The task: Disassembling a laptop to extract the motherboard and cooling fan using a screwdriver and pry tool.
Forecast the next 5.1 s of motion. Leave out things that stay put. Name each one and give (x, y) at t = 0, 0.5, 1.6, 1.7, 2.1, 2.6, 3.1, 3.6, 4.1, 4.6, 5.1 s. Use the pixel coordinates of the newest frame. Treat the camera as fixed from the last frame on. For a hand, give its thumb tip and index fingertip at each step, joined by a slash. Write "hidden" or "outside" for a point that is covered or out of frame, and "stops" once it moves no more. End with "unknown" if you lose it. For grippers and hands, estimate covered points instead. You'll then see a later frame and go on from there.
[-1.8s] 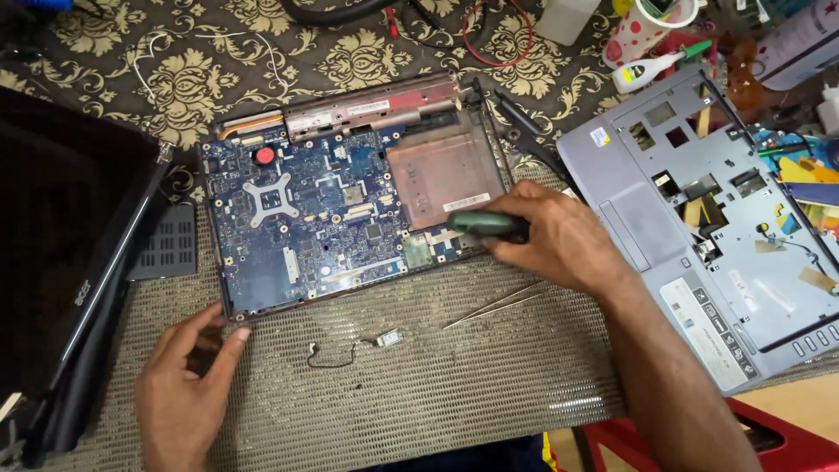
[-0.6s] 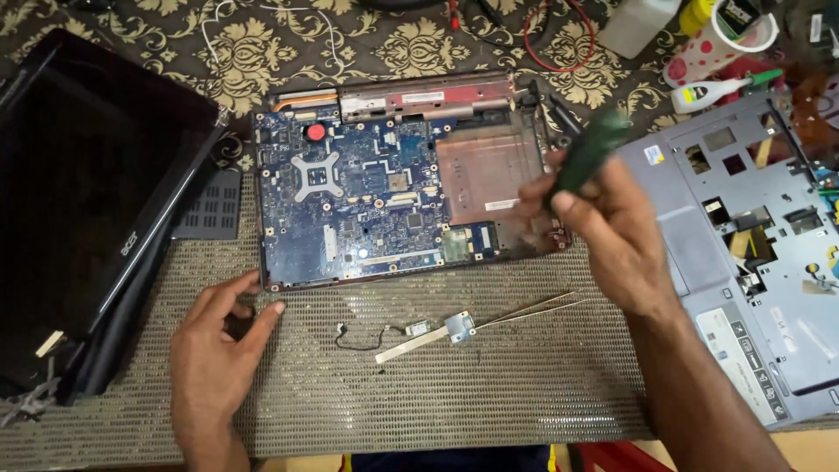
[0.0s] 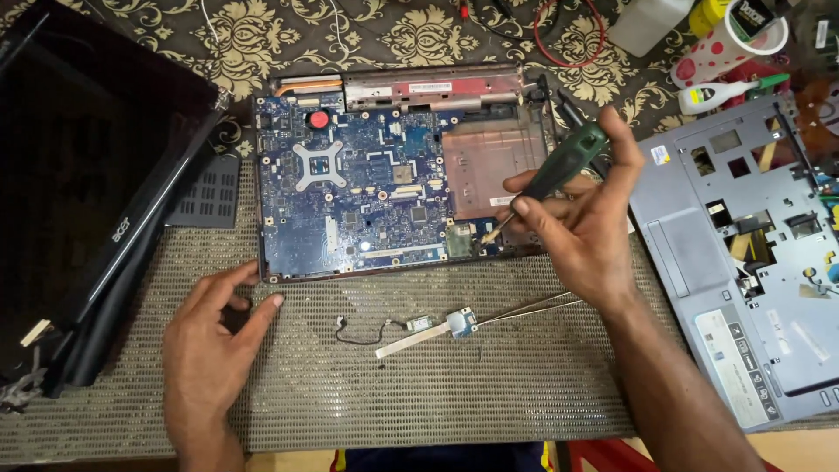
green-handled screwdriver: (548, 177) (547, 179) (526, 202) (525, 206) (526, 208) (508, 209) (505, 219) (509, 209) (528, 210) (512, 212) (531, 165)
left hand: (276, 308)/(255, 267) (275, 309)/(252, 265) (276, 305)/(255, 264) (276, 305)/(254, 265) (275, 306)/(254, 265) (273, 307)/(252, 265) (257, 301)/(246, 269) (429, 312)/(436, 287) (432, 306)/(428, 289) (429, 317)/(416, 302) (355, 357)/(355, 344)
right hand: (521, 199)/(605, 118) (520, 197)/(602, 122) (502, 232)/(506, 182) (478, 241)/(486, 227) (480, 248)/(483, 236) (484, 249)/(480, 226) (477, 252)/(479, 235) (479, 251)/(480, 223) (477, 264)/(479, 220) (469, 260)/(474, 218) (486, 198)/(497, 175)

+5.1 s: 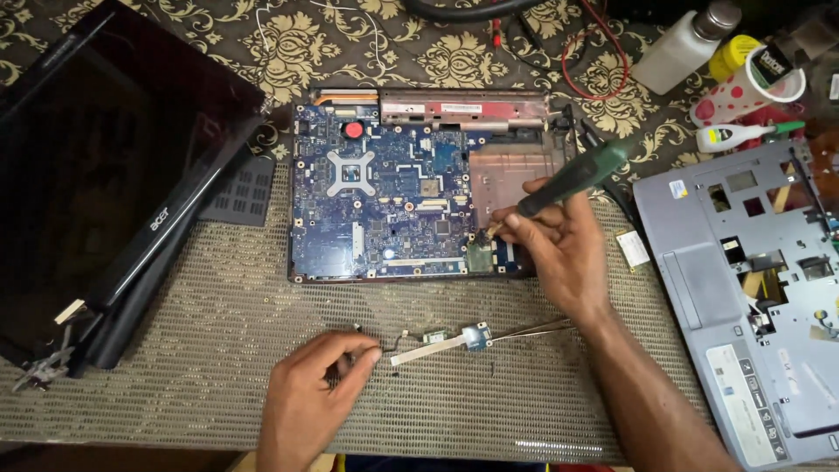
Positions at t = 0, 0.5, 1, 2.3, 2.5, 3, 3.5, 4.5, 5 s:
green-handled screwdriver: (561, 186) (530, 210) (541, 201) (495, 181) (496, 175) (500, 170) (502, 159) (529, 137) (476, 194)
left hand: (373, 361)/(375, 347) (381, 354)/(380, 342) (381, 355)/(382, 343) (322, 298)/(284, 245) (320, 296)/(285, 245) (314, 297)/(283, 248) (306, 293)/(288, 251) (309, 311)/(292, 266) (310, 308)/(293, 265)
right hand: (514, 215)/(526, 194) (489, 229)/(519, 205) (496, 227)/(498, 197) (498, 216)/(494, 229) (494, 216)/(482, 207) (492, 208)/(480, 202) (482, 197)/(479, 198) (527, 167)/(501, 161) (445, 237)/(471, 157)

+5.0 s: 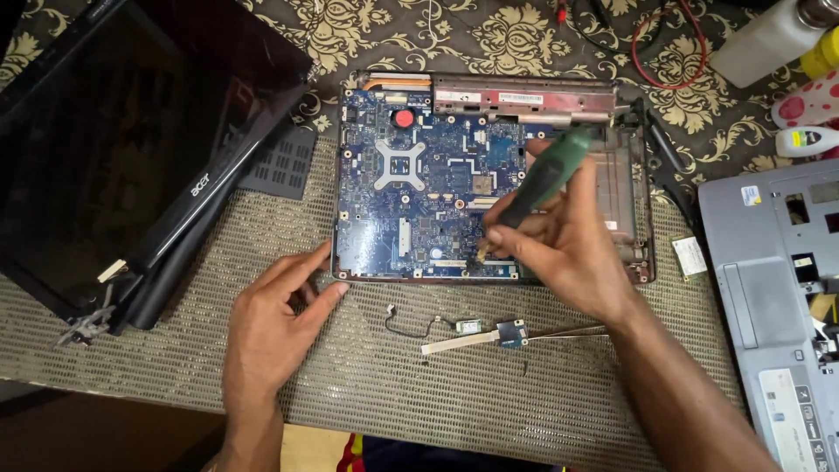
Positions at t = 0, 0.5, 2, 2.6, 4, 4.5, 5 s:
green-handled screwdriver: (535, 190) (532, 222) (515, 269) (514, 260) (622, 279) (594, 287) (624, 183)
left hand: (342, 293)/(328, 247) (341, 293)/(327, 245) (340, 295)/(325, 247) (341, 295)/(327, 247) (476, 352)/(475, 316) (462, 336)/(466, 312) (368, 292)/(340, 233)
right hand: (495, 233)/(534, 149) (483, 264)/(510, 208) (478, 293)/(473, 268) (480, 285)/(471, 267) (551, 310)/(560, 276) (526, 326)/(542, 285) (588, 195)/(587, 212)

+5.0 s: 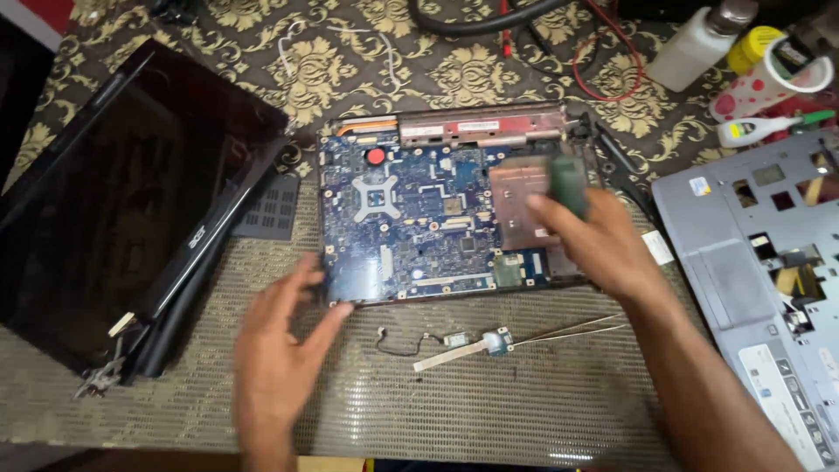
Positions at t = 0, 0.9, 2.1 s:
green-handled screwdriver: (566, 190) (536, 162) (513, 131)
blue laptop motherboard: (410, 216) (411, 214) (422, 196)
left hand: (351, 315)/(321, 265) (358, 318)/(309, 250) (356, 316)/(313, 253)
right hand: (536, 204)/(541, 220) (504, 196)/(494, 183) (480, 161)/(502, 176)

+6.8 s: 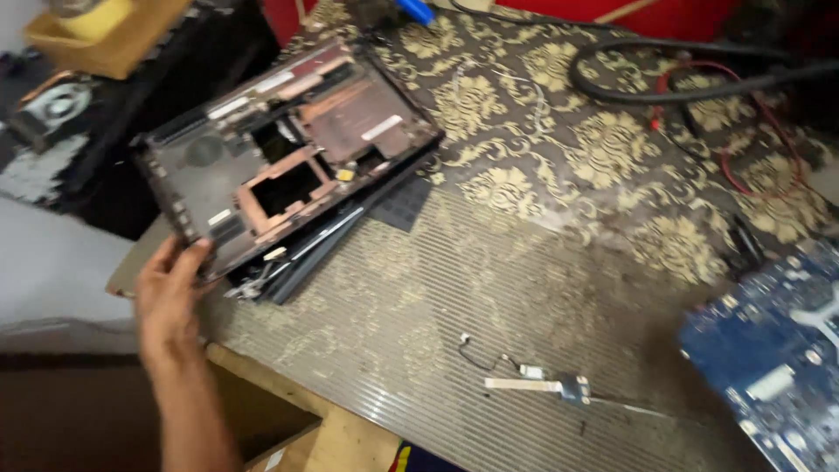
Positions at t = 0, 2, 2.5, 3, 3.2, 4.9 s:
green-handled screwdriver: hidden (802, 381) outside (812, 370) stops
blue laptop motherboard: hidden hidden hidden (383, 264) (378, 267) (445, 286)
small circuit board with white ribbon cable: (548, 387) (548, 387) (548, 387) (528, 381) (524, 377) outside

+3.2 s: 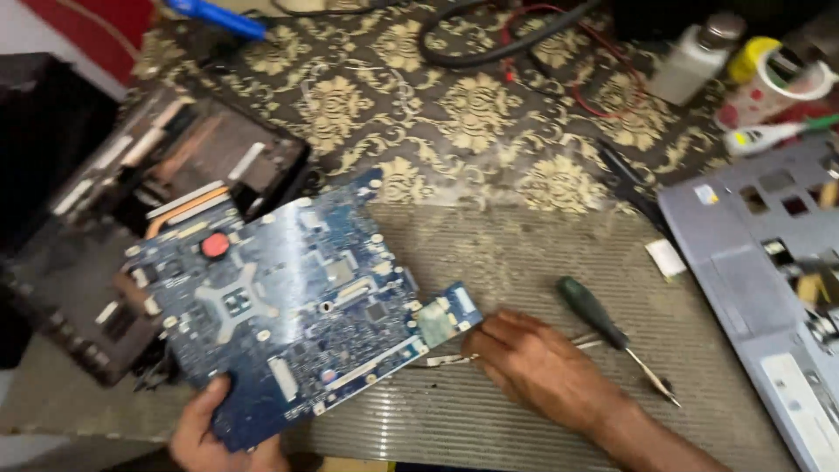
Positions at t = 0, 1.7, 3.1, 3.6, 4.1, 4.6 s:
blue laptop motherboard: (282, 304) (353, 300) (342, 296) (369, 295) (445, 290) (464, 313)
small circuit board with white ribbon cable: (452, 359) (737, 227) stops
metal tweezers: (586, 342) (586, 342) (573, 306) (613, 327) (660, 352) (660, 352)
left hand: (235, 385)/(222, 385) (281, 358)/(275, 371) (271, 354)/(266, 362) (300, 352)/(301, 314) (374, 342)/(364, 315) (381, 354)/(359, 326)
right hand: (476, 362)/(474, 358) (708, 298)/(717, 266) (598, 324)/(593, 305) (623, 324)/(619, 279) (555, 348)/(541, 300) (553, 353)/(565, 307)

